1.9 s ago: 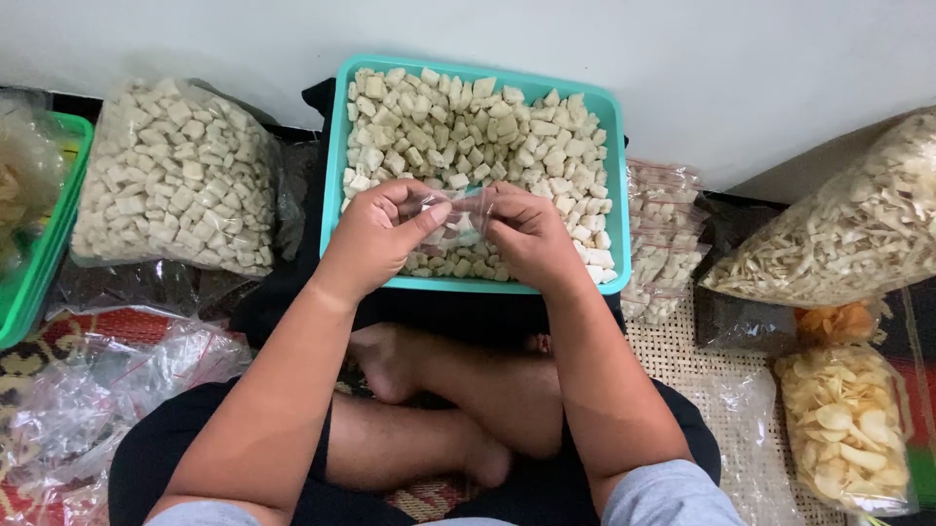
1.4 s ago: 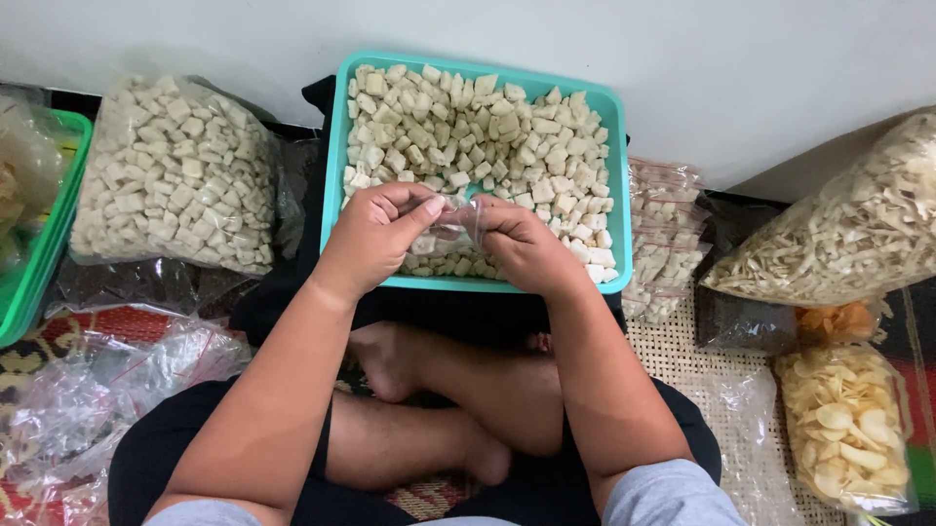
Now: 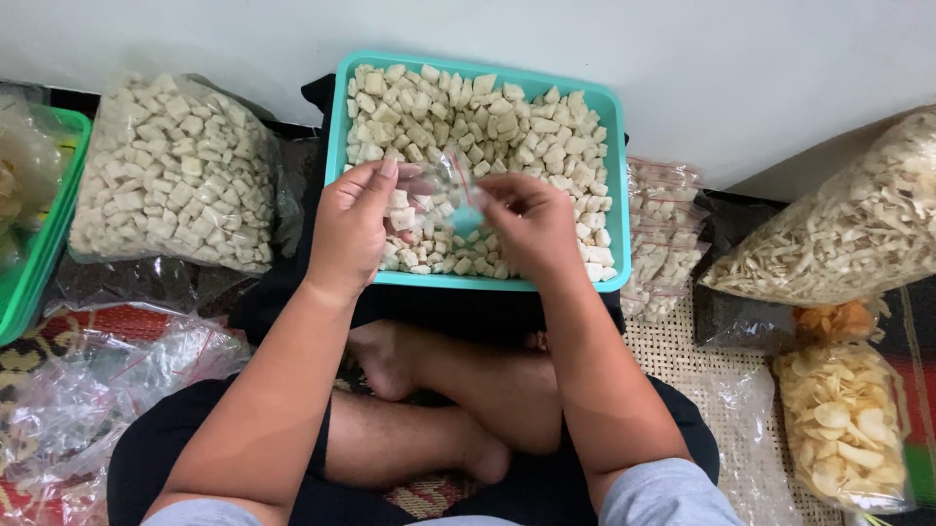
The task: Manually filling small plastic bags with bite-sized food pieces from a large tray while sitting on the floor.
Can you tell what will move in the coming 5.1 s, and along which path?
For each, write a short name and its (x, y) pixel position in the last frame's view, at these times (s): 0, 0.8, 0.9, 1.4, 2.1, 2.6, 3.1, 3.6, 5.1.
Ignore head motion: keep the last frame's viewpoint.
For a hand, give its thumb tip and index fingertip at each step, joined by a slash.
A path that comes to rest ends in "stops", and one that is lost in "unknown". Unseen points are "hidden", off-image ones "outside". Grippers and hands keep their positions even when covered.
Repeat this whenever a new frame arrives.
small clear zip bag: (436, 190) (446, 200) (446, 200) (453, 210) (453, 213) (451, 219) (452, 215) (460, 206) (448, 218)
cream square snack piece: (401, 216) (422, 225) (421, 204) (428, 213) (433, 209) (433, 221) hidden hidden hidden
cream square snack piece: hidden (472, 198) (477, 194) (469, 201) (459, 214) (459, 219) (454, 222) hidden hidden
left hand: (392, 164)/(414, 170) (430, 196)/(439, 172) (437, 215)/(440, 160) (435, 228)/(439, 159) (430, 222)/(437, 159) (441, 244)/(447, 164) (439, 214)/(426, 154) (457, 227)/(437, 161) (442, 204)/(436, 170)
right hand: (477, 202)/(475, 187) (482, 200)/(486, 193) (484, 196)/(491, 190) (477, 202)/(482, 194) (469, 221)/(476, 214) (470, 222)/(474, 217) (465, 227)/(469, 219) (472, 217)/(476, 209) (459, 240)/(447, 240)

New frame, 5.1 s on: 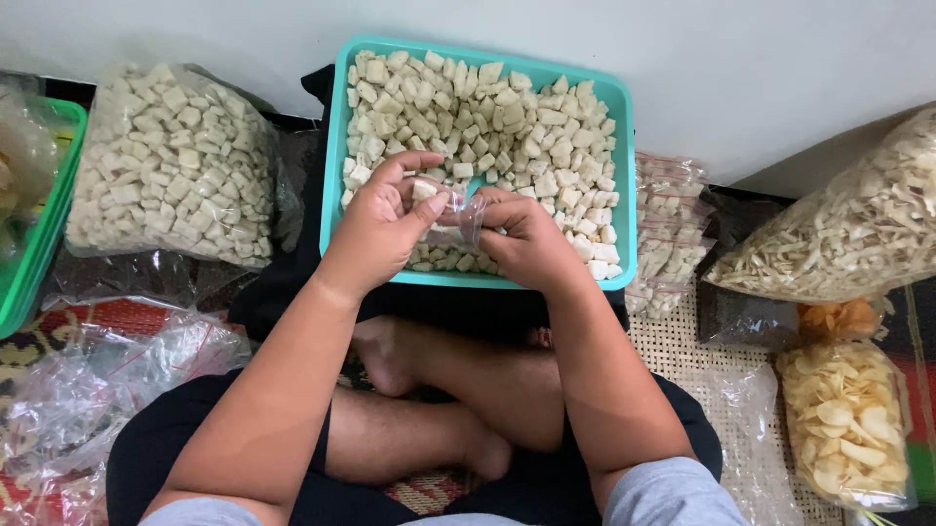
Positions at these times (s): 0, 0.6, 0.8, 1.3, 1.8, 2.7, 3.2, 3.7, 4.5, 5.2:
small clear zip bag: (450, 210) (437, 195) (433, 194) (432, 176) (440, 180) (448, 195) (464, 213) (465, 211) (470, 214) (463, 226)
cream square snack piece: hidden hidden hidden hidden (498, 182) (484, 198) (464, 211) (462, 215) hidden hidden
left hand: (444, 196)/(438, 160) (422, 176)/(422, 157) (412, 168)/(412, 150) (406, 164)/(410, 150) (401, 161)/(413, 153) (423, 173)/(436, 163) (447, 196)/(457, 180) (452, 198)/(459, 177) (441, 189)/(461, 177) (441, 186)/(460, 184)
right hand: (462, 232)/(449, 233) (490, 208)/(469, 212) (465, 221)/(469, 217) (500, 202)/(501, 195) (509, 177)/(507, 169) (489, 196)/(488, 185) (479, 216)/(483, 205) (469, 217)/(479, 212) (468, 227)/(474, 214) (467, 241)/(460, 240)

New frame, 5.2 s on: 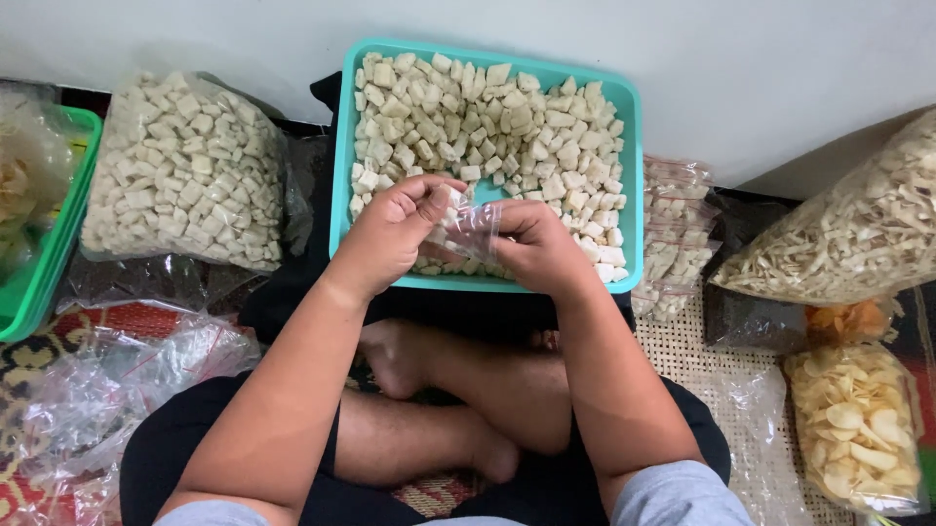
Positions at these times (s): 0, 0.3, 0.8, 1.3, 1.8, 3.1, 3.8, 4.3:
small clear zip bag: (467, 228) (468, 211) (442, 176) (457, 192) (472, 200) (469, 205) (465, 213) (461, 216)
cream square snack piece: hidden hidden hidden hidden hidden (505, 214) (478, 201) (470, 205)
left hand: (445, 189)/(464, 187) (442, 187)/(452, 179) (404, 160)/(410, 152) (428, 173)/(432, 162) (450, 188)/(452, 166) (447, 196)/(452, 175) (452, 199)/(459, 181) (465, 212)/(455, 186)
right hand: (471, 243)/(464, 242) (485, 219)/(477, 215) (520, 196)/(504, 181) (540, 238)/(526, 215) (538, 249)/(532, 235) (514, 235)/(510, 214) (496, 220)/(497, 204) (491, 223)/(495, 208)

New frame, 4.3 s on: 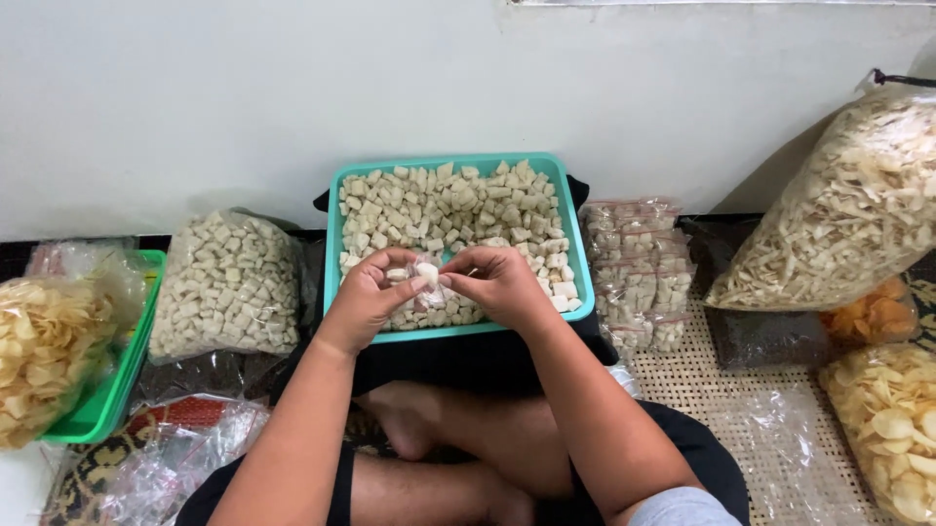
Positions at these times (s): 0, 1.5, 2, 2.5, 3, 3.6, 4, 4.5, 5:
small clear zip bag: (420, 283) (431, 284) (428, 288) (434, 278) (432, 269) (389, 241) (379, 232) (403, 252) (414, 266)
left hand: (422, 279)/(414, 260) (434, 285)/(431, 256) (426, 274)/(425, 255) (424, 270)/(424, 260) (418, 262)/(420, 255) (370, 239)/(370, 233) (354, 241)/(356, 235) (381, 246)/(382, 241) (397, 259)/(398, 252)
right hand: (445, 284)/(447, 272) (455, 279)/(441, 294) (434, 298)/(432, 292) (443, 306)/(441, 280) (442, 287)/(439, 272) (476, 242)/(471, 233) (460, 259)/(450, 243) (448, 269)/(449, 254) (455, 256)/(454, 246)

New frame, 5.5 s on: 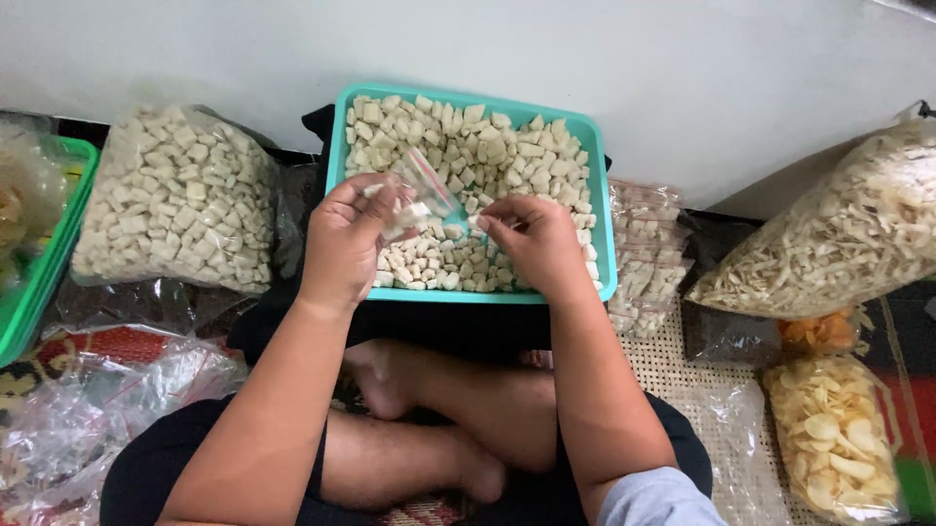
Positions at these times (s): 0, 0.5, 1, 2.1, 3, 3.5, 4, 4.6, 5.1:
small clear zip bag: (415, 191) (383, 178) (397, 188) (413, 226) (425, 241) (425, 243) (435, 240) (429, 247) (426, 254)
cream square snack piece: hidden hidden (447, 234) (462, 217) (436, 225) (436, 232) (434, 234) hidden hidden
left hand: (390, 186)/(393, 181) (347, 178)/(356, 175) (376, 183)/(370, 173) (410, 202)/(415, 196) (425, 215)/(425, 216) (440, 237)/(434, 216) (423, 219)/(429, 215) (428, 223)/(434, 220) (422, 218)/(435, 217)
right hand: (484, 227)/(484, 216) (424, 254)/(414, 236) (432, 243)/(416, 219) (470, 225)/(479, 211) (443, 245)/(447, 228) (452, 238)/(451, 230) (459, 229)/(461, 240) (440, 254)/(442, 242) (442, 254)/(435, 247)

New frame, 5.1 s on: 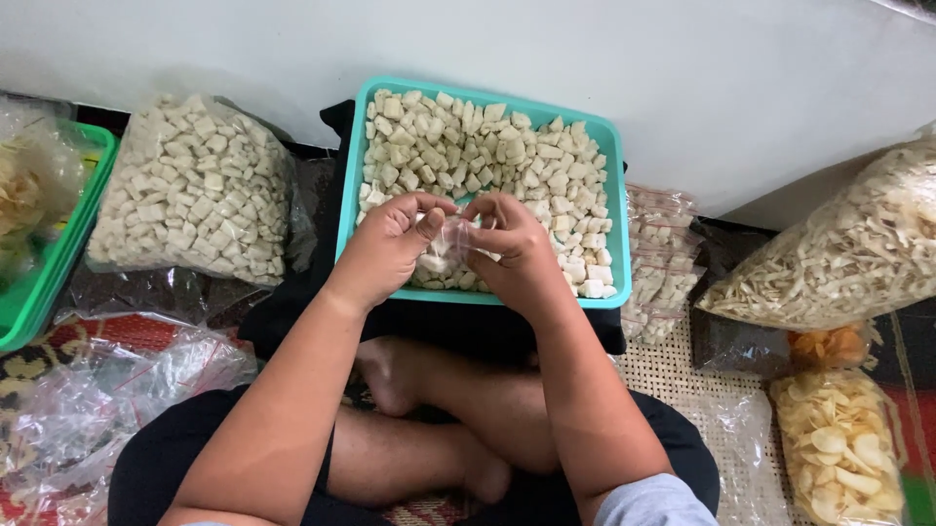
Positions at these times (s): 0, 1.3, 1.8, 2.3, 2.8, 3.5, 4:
small clear zip bag: (445, 245) (445, 214) (426, 195) (408, 182) (420, 192) (436, 205) (439, 214)
left hand: (443, 208)/(455, 208) (423, 188)/(420, 172) (387, 170)/(393, 162) (358, 162)/(367, 150) (378, 163)/(389, 156) (405, 174)/(411, 166) (402, 175)/(412, 170)
right hand: (460, 246)/(455, 239) (496, 220)/(479, 205) (460, 250)/(455, 241) (474, 262)/(457, 247) (469, 281)/(458, 271) (488, 224)/(494, 206) (482, 215)/(483, 206)

